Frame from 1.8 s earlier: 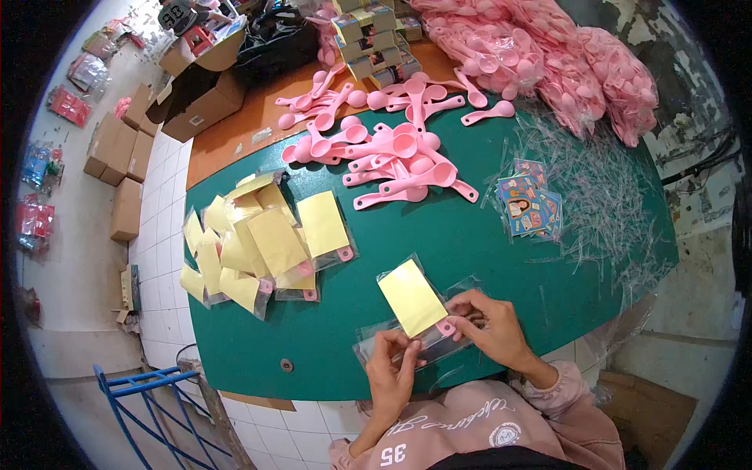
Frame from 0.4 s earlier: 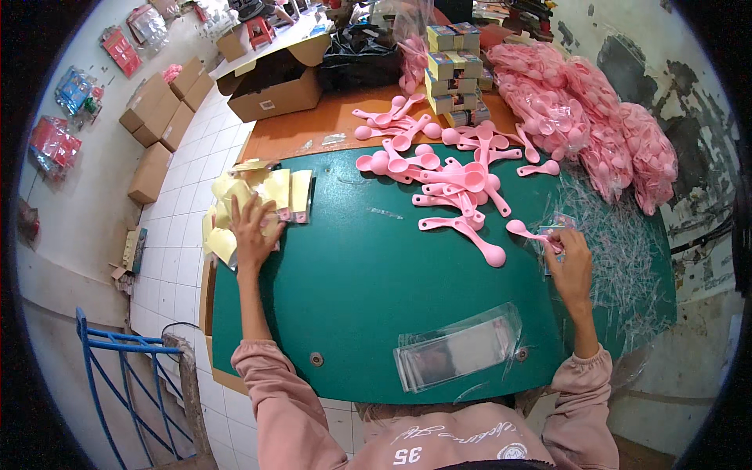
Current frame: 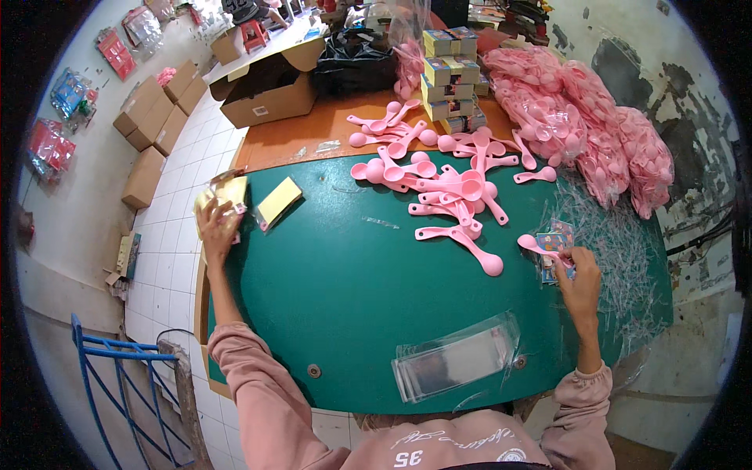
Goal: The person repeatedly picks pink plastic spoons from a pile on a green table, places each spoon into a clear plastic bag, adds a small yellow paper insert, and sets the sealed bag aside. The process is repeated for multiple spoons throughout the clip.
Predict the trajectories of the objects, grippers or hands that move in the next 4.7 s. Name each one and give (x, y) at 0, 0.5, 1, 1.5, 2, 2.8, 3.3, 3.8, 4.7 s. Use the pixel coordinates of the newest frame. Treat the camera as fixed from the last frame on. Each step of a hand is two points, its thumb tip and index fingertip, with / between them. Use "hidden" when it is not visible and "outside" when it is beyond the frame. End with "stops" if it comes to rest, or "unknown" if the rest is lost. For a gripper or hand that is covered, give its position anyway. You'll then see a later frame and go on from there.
pink plastic spoon: (543, 250) (555, 250) (558, 258) (540, 306) (529, 319) (484, 336) (460, 343) (466, 341) (471, 345)
clear plastic bag: hidden hidden (452, 360) (474, 354) (463, 335) (480, 339) (476, 321) (479, 334) (493, 334)
printed card with yellow back: (558, 263) (558, 263) (558, 263) (558, 263) (558, 263) (558, 263) (553, 259) (548, 304) (528, 327)
left hand: (236, 217)/(226, 205) (269, 214)/(264, 187) (258, 209)/(242, 196) (473, 342)/(478, 322) (470, 326)/(465, 312) (481, 325)/(485, 332) (467, 298)/(482, 303) (478, 309)/(485, 313) (483, 316)/(485, 314)
right hand: (558, 262)/(563, 255) (572, 258)/(577, 253) (583, 263)/(581, 258) (566, 302)/(569, 295) (552, 312)/(560, 309) (508, 312)/(514, 308) (564, 261)/(568, 255) (562, 286)/(554, 273) (539, 315)/(529, 301)

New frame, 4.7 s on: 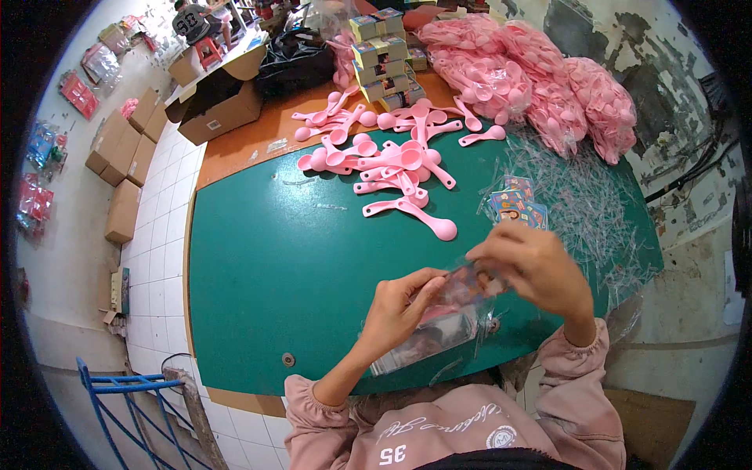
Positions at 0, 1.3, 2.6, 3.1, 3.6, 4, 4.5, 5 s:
pink plastic spoon: (432, 313) (457, 288) (444, 253) (427, 287) (430, 290) (435, 290) (429, 295) (424, 301)
clear plastic bag: (447, 296) (453, 296) (442, 257) (414, 269) (415, 270) (417, 272) (415, 271) (412, 280)
printed card with yellow back: (474, 282) (469, 287) (436, 251) (414, 260) (415, 260) (416, 264) (414, 266) (409, 271)
left hand: (438, 281)/(442, 279) (447, 286)/(451, 272) (399, 301)/(377, 262) (407, 328)/(384, 290) (401, 323)/(383, 282) (407, 328)/(391, 285) (408, 337)/(394, 294) (409, 324)/(394, 286)
right hand: (493, 270)/(477, 257) (470, 287)/(463, 270) (455, 279)/(466, 271) (420, 340)/(420, 326) (424, 346)/(421, 336) (425, 340)/(427, 329) (424, 345)/(425, 330) (459, 353)/(465, 340)

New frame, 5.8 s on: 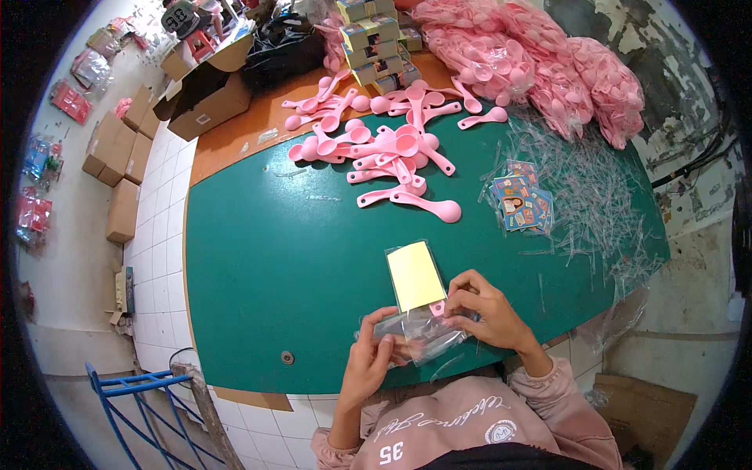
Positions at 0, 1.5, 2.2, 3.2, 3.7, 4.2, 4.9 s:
pink plastic spoon: (436, 307) (247, 275) stops
clear plastic bag: (417, 283) (249, 250) stops
printed card with yellow back: (415, 276) (249, 246) stops
pink plastic spoon: (429, 206) (417, 200) (504, 286) (416, 317) (416, 319) (430, 321) (411, 292)
clear plastic bag: hidden (425, 325) (426, 293) (424, 296) (427, 289) (445, 308) (431, 277)
printed card with yellow back: (516, 203) (516, 203) (516, 203) (516, 203) (526, 195) (480, 292) (450, 258)
left hand: (396, 339)/(403, 318) (367, 282)/(355, 264) (429, 280)/(418, 272) (427, 274)/(445, 284) (418, 269)/(440, 270) (443, 285)/(452, 290) (428, 251)/(435, 251)
right hand: (449, 326)/(449, 314) (421, 211)/(421, 192) (511, 267)/(511, 251) (467, 280)/(463, 259) (547, 206)/(551, 193) (487, 286)/(473, 271) (445, 252)/(437, 230)

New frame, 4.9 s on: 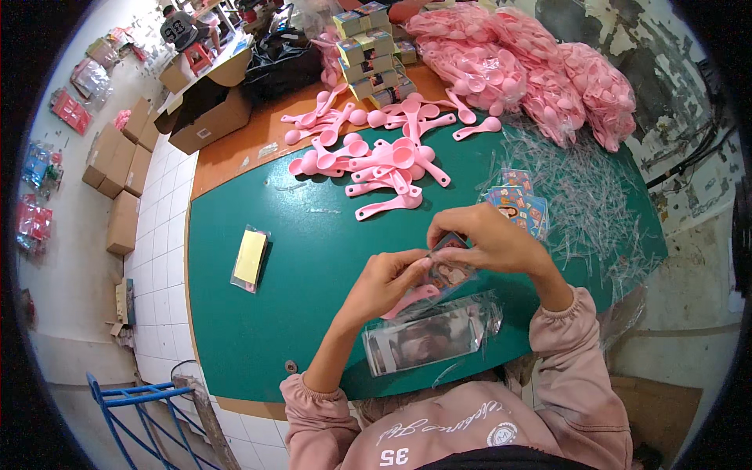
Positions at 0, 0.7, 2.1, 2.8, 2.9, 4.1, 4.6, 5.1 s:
pink plastic spoon: (410, 300) (424, 276) (440, 275) (432, 286) (427, 287) (434, 281) (435, 286) (436, 287)
clear plastic bag: (429, 284) (439, 266) (425, 258) (423, 265) stops
printed card with yellow back: (447, 266) (431, 259) (423, 245) (422, 247) (418, 249) (421, 247) (421, 252) (421, 254)
left hand: (426, 260)/(432, 260) (394, 277)/(380, 228) (421, 314)/(404, 275) (410, 318)/(388, 279) (408, 320)/(386, 282) (397, 321)/(378, 291) (410, 314)/(395, 282) (420, 309)/(418, 288)
right hand: (442, 259)/(433, 239) (455, 263)/(455, 251) (441, 319)/(433, 306) (438, 287)/(431, 273) (432, 296)/(426, 280) (424, 331)/(424, 317) (422, 334)/(424, 321) (484, 319)/(487, 308)

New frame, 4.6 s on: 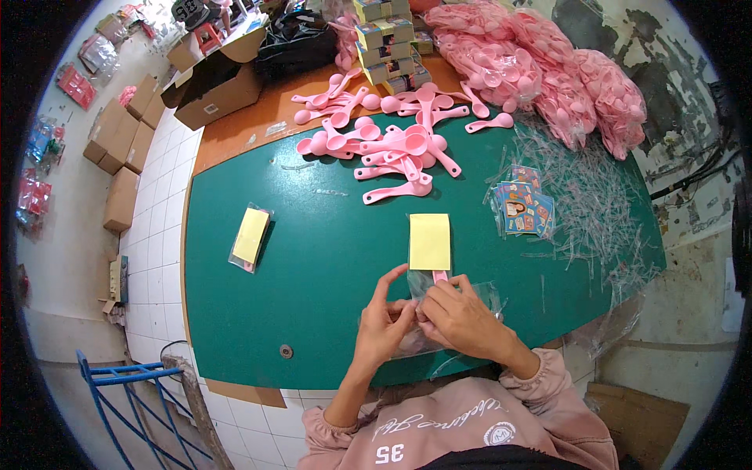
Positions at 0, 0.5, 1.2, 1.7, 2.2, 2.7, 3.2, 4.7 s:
pink plastic spoon: (439, 276) (440, 278) (445, 281) (432, 282) (444, 265) (451, 285) (447, 289) (254, 255)
clear plastic bag: (429, 254) (429, 256) (431, 258) (420, 262) (429, 249) (432, 263) (426, 263) (239, 243)
printed card with yellow back: (429, 241) (428, 243) (429, 246) (420, 248) (427, 235) (430, 254) (424, 256) (235, 239)
pink plastic spoon: (396, 190) (396, 190) (396, 190) (396, 190) (396, 190) (396, 190) (396, 190) (508, 269)
left hand: (412, 304)/(398, 270) (423, 299)/(421, 278) (414, 314)/(413, 287) (410, 305)/(406, 284) (417, 300)/(421, 286) (426, 309)/(423, 296) (421, 300)/(411, 298) (437, 288)/(435, 278)
right hand: (423, 325)/(426, 312) (488, 312)/(492, 301) (435, 332)/(435, 321) (477, 324)/(481, 311) (465, 295)/(463, 269) (461, 300)/(461, 292) (457, 283)/(460, 282) (523, 233)/(516, 227)

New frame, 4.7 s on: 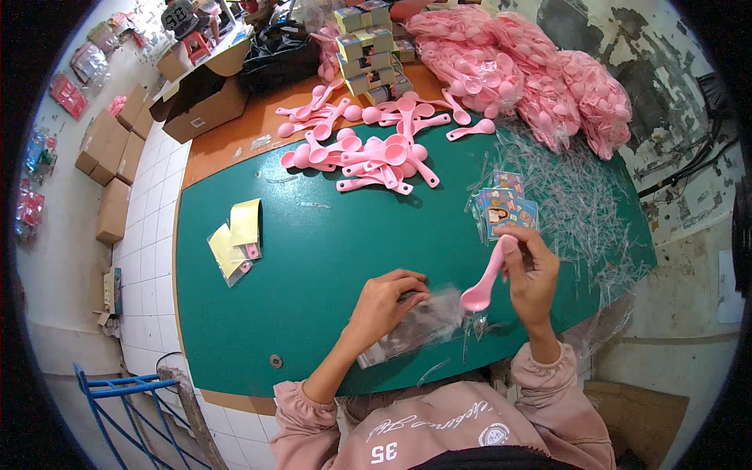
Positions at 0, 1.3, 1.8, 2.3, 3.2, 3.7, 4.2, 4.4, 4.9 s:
pink plastic spoon: (489, 276) (400, 308) (392, 297) (408, 300) (421, 295) (422, 289) (400, 284) stops
clear plastic bag: (421, 320) (405, 292) (398, 267) (416, 290) (426, 289) (424, 277) (385, 259) (382, 261) (382, 266)
printed card with yellow back: (499, 213) (499, 213) (510, 202) (458, 266) (437, 281) (423, 269) (379, 245) (379, 252) (380, 259)
left hand: (422, 295)/(420, 286) (406, 262)/(423, 272) (376, 242)/(403, 242) (415, 262)/(421, 268) (431, 277)/(419, 230) (398, 295)/(398, 243) (386, 281)/(375, 251) (383, 303)/(363, 268) (382, 314)/(358, 274)
right hand: (504, 240)/(497, 234) (438, 281)/(433, 265) (519, 213)/(530, 196) (475, 255)/(460, 239) (444, 279)/(437, 271) (444, 270)/(450, 263) (417, 300)/(405, 278) (410, 316)/(405, 300) (395, 334)/(394, 320)

